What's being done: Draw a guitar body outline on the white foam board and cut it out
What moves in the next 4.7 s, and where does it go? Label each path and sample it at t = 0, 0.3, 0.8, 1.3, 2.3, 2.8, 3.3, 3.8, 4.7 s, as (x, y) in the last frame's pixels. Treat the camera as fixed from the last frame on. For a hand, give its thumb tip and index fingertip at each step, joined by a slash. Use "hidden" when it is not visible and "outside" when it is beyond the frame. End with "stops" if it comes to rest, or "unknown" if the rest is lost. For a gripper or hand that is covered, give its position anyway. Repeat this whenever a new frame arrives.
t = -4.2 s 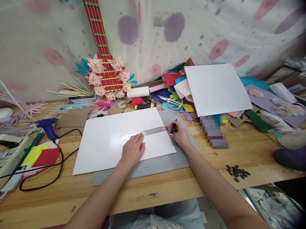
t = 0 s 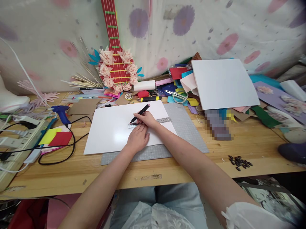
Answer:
black marker: (140, 114) (139, 114) (140, 115) (139, 115) (157, 112) (169, 110) (168, 110) (182, 108) (165, 112)
left hand: (148, 133)/(149, 126) (148, 133)/(149, 126) (148, 133)/(149, 126) (148, 133)/(149, 125) (148, 133)/(150, 125) (147, 133)/(149, 125) (155, 131)/(153, 122) stops
right hand: (133, 114)/(135, 118) (133, 115)/(135, 119) (133, 115)/(136, 119) (133, 116)/(135, 118) (151, 112)/(154, 116) (163, 110)/(168, 116) (162, 110)/(167, 115) (174, 109)/(178, 112) (159, 112)/(161, 114)

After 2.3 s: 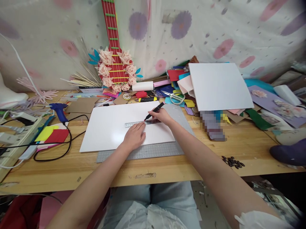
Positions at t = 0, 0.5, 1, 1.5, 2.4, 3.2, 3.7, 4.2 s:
black marker: (154, 112) (165, 111) (165, 110) (178, 109) (162, 112) (179, 109) (171, 117) (184, 114)
left hand: (144, 133)/(146, 125) (144, 133)/(146, 125) (151, 131)/(149, 122) (153, 131)/(150, 123) (152, 132)/(151, 123) (151, 131)/(150, 123) (151, 131)/(150, 122) (149, 131)/(148, 121)
right hand: (147, 112)/(151, 116) (159, 110)/(164, 116) (159, 110)/(163, 115) (170, 110)/(174, 113) (156, 112)/(157, 114) (173, 108)/(172, 108) (167, 119)/(168, 113) (174, 116)/(178, 111)

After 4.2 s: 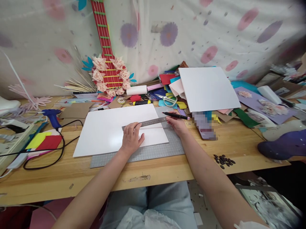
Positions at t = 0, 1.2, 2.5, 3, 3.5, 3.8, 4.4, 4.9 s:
white foam board: (121, 129) (121, 129) (126, 140) (124, 112) (140, 135) (139, 128) (144, 122) (144, 127)
metal ruler: (144, 123) (153, 102) (168, 115) (170, 117) (172, 120) stops
black marker: (176, 116) (163, 114) (175, 118) (172, 110) (167, 117) (161, 120) (167, 120) (166, 122)
left hand: (142, 133)/(141, 123) (155, 107)/(152, 108) (126, 115)/(121, 113) (104, 97)/(99, 101) (118, 120)/(117, 122) (118, 119)/(116, 119) (121, 124)/(122, 119) (118, 126)/(119, 124)
right hand: (166, 118)/(170, 113) (157, 115)/(160, 110) (171, 117)/(172, 113) (171, 104)/(168, 107) (161, 117)/(165, 113) (157, 122)/(160, 114) (163, 122)/(168, 115) (162, 124)/(167, 116)

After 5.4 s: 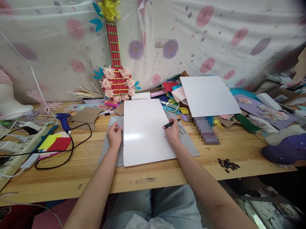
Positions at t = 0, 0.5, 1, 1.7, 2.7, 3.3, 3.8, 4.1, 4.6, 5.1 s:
black marker: (169, 124) (171, 123) (213, 129) (197, 131) (211, 134) (204, 133) (202, 133) (201, 132) (197, 133) (206, 129)
smartphone: (207, 130) (207, 130) (205, 129) (192, 132) stops
left hand: (121, 127)/(118, 122) (119, 125)/(120, 123) (115, 124)/(118, 122) stops
right hand: (164, 127)/(169, 120) (167, 127)/(171, 118) (199, 131)/(213, 127) (187, 133)/(197, 128) (200, 134)/(207, 129) (198, 132)/(201, 127) (194, 131)/(200, 127) (196, 132)/(196, 126) (194, 135)/(192, 127) (198, 127)/(201, 124)

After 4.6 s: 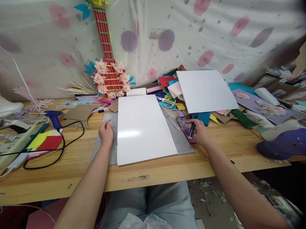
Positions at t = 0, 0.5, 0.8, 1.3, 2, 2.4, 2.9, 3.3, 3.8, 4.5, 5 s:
black marker: (192, 130) (201, 126) (170, 121) (150, 113) (190, 120) (197, 125) (200, 126) (198, 126) (199, 125) (201, 124) (188, 120)
left hand: (108, 123)/(111, 120) (107, 123)/(110, 120) (109, 124)/(110, 120) (120, 127)/(119, 121) (119, 125)/(118, 122) (117, 126)/(116, 122) stops
right hand: (189, 131)/(188, 124) (193, 124)/(197, 120) (162, 116)/(165, 116) (144, 110)/(142, 113) (181, 115)/(183, 111) (189, 125)/(191, 118) stops

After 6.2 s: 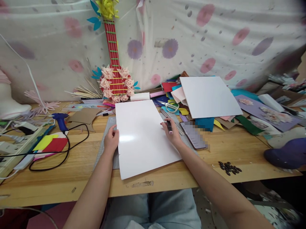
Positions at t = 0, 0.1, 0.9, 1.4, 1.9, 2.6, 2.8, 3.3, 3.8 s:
white foam board: (144, 136) (145, 135) (139, 144) (130, 145) (129, 139) (139, 133) stops
metal ruler: (175, 124) (175, 124) (166, 115) (165, 115) (169, 110) (136, 127) (136, 133) (138, 134) (145, 139)
black marker: (169, 126) (168, 123) (172, 119) (172, 118) (178, 108) (150, 128) (145, 132) (147, 133) (161, 124)
left hand: (117, 130)/(117, 125) (119, 131)/(118, 126) (114, 129)/(109, 125) (104, 132)/(100, 128) (98, 138)/(98, 136) (116, 139)/(118, 137) (128, 134)/(130, 129) (135, 135)/(136, 130) (136, 136)/(134, 129)
right hand: (163, 123)/(163, 121) (163, 119)/(160, 120) (168, 126)/(170, 119) (168, 123)/(171, 117) (173, 111)/(175, 106) (148, 133)/(145, 127) (144, 137)/(142, 132) (144, 137)/(142, 134) (155, 122)/(154, 123)

